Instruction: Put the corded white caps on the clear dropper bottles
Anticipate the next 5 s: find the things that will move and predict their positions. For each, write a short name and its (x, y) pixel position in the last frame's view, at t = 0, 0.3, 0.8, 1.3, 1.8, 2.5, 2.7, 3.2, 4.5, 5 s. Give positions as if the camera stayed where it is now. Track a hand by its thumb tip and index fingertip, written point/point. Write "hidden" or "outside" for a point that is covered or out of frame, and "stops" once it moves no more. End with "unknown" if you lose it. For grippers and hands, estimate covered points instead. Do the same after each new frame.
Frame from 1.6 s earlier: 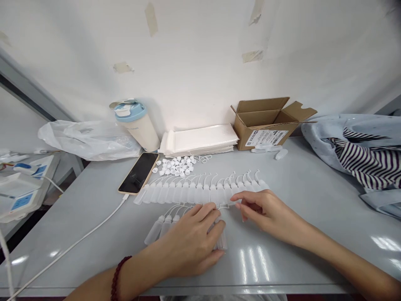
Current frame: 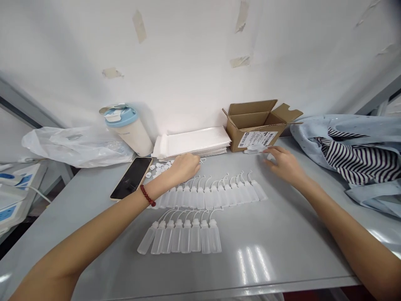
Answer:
clear dropper bottle: (269, 156) (265, 160) (257, 165) (223, 215) (223, 214) (223, 223) (224, 228) (226, 232) stops
white corded cap: hidden (201, 161) (190, 169) (214, 207) (218, 204) (223, 203) (225, 207) (227, 211) stops
left hand: (197, 165)/(195, 171) (197, 162)/(199, 166) (192, 172)/(192, 174) (210, 209)/(219, 212) (207, 219)/(219, 216) (224, 239)/(226, 208) (222, 234)/(230, 214) (224, 237)/(231, 212) (225, 237)/(231, 219) (225, 237)/(227, 220)
right hand: (268, 161)/(260, 154) (280, 164)/(265, 155) (256, 167)/(249, 157) (225, 219)/(215, 196) (226, 218)/(218, 204) (228, 218)/(216, 203) (226, 225)/(214, 211) (225, 231)/(212, 225) (226, 229)/(224, 236) (225, 229)/(233, 240)

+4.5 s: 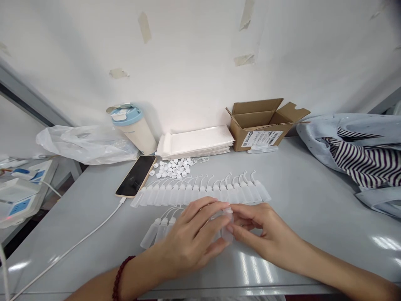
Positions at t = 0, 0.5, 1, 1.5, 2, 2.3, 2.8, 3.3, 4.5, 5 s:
clear dropper bottle: (227, 227) (228, 229) (229, 236) (228, 245) (227, 242) (226, 242) (225, 238) stops
clear dropper bottle: hidden hidden hidden hidden hidden hidden hidden hidden (265, 159) (259, 165)
clear dropper bottle: (254, 151) (254, 151) (254, 151) (254, 151) (254, 151) (254, 151) (254, 151) (254, 151) (257, 161) (230, 157)
white corded cap: (228, 211) (227, 212) (229, 218) hidden hidden hidden hidden (223, 221) stops
left hand: (226, 235)/(232, 218) (226, 235)/(228, 219) (231, 246)/(233, 221) (233, 260)/(229, 236) (230, 252)/(226, 230) (230, 253)/(227, 229) (238, 265)/(228, 221) (196, 169)/(198, 168) (185, 168)/(188, 169) (177, 165)/(180, 165)
right hand: (227, 227)/(225, 234) (226, 227)/(234, 239) (230, 230)/(240, 245) (232, 241)/(255, 252) (233, 236)/(242, 246) (233, 235)/(241, 244) (236, 213)/(255, 226) (265, 155)/(258, 151) (266, 157)/(255, 153) (266, 160)/(253, 155)

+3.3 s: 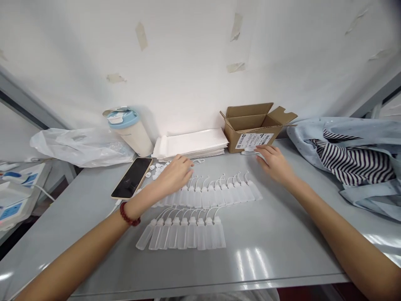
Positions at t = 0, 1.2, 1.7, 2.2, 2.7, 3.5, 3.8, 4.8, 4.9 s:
clear dropper bottle: hidden (258, 160) (252, 166) (258, 165) (247, 166) (226, 212) (226, 211) (223, 216) (224, 217)
clear dropper bottle: (248, 153) (248, 162) (226, 158) stops
white corded cap: hidden (181, 166) (173, 164) (175, 167) (187, 178) (216, 203) (216, 201) (214, 213) (214, 213)
left hand: (192, 171)/(194, 169) (181, 169)/(184, 170) (173, 167)/(176, 166) (174, 169)/(177, 169) (185, 182)/(190, 183) (207, 215)/(219, 213) (208, 214)/(220, 211) (214, 214)/(216, 215) (214, 215)/(215, 216)
right hand: (257, 156)/(251, 153) (258, 158)/(248, 154) (259, 161)/(246, 157) (261, 167)/(248, 163) (246, 166)/(243, 158) (219, 204)/(215, 199) (220, 199)/(218, 200) (209, 227)/(217, 217) (209, 229)/(217, 217)

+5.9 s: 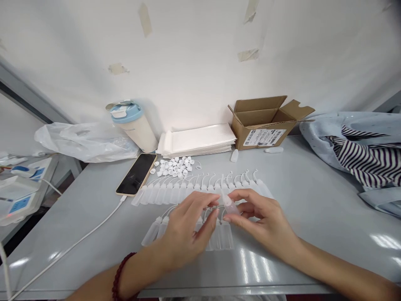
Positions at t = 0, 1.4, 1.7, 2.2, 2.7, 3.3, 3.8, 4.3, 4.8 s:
clear dropper bottle: (231, 209) (235, 226) (246, 244) (241, 240) (238, 235) stops
clear dropper bottle: (273, 150) (273, 150) (273, 150) (273, 150) (273, 150) (273, 150) (274, 152) (230, 194) (225, 207)
white corded cap: (225, 200) (230, 207) hidden hidden hidden (233, 218) (233, 218) (233, 218) hidden
white corded cap: hidden hidden hidden hidden hidden hidden (189, 171) (213, 188) (217, 198)
left hand: (213, 212)/(223, 200) (238, 239)/(238, 211) (245, 253)/(247, 231) (243, 247)/(239, 226) (245, 253)/(240, 223) (181, 175)/(184, 174) (187, 172)/(186, 178) (210, 191)/(214, 190) (213, 200)/(221, 198)
right hand: (224, 217)/(228, 203) (246, 188)/(252, 192) (269, 162)/(266, 174) (263, 163)/(263, 173) (263, 154)/(264, 154) (275, 157)/(264, 152) (279, 155)/(268, 150) (233, 201)/(226, 189) (230, 216)/(221, 201)

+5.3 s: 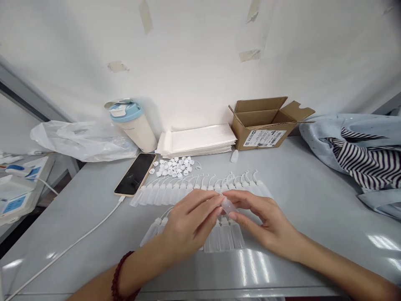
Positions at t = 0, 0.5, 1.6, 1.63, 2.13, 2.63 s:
clear dropper bottle: (229, 207) (239, 212) (266, 217) (267, 217) (264, 230) (257, 244)
white corded cap: (222, 198) (227, 199) (236, 198) (236, 198) hidden hidden
left hand: (216, 209)/(229, 202) (220, 212)/(233, 206) (243, 219)/(248, 199) (244, 219)/(249, 199) (267, 241)/(260, 211) (259, 253)/(250, 238)
right hand: (232, 215)/(221, 196) (234, 206)/(233, 201) (248, 198)/(248, 198) (249, 197)/(249, 199) (267, 175)/(261, 188) (274, 171)/(266, 189)

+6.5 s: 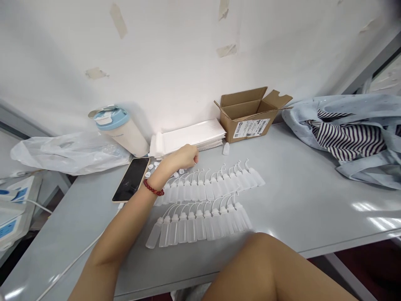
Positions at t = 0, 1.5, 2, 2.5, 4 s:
clear dropper bottle: (226, 149) (227, 149) (225, 151) (225, 155) (213, 193)
white corded cap: (197, 162) hidden hidden hidden (205, 188)
left hand: (190, 164)/(195, 166) (217, 153)/(227, 154) (216, 154)/(226, 156) (217, 158)/(226, 161) (201, 192)/(209, 187)

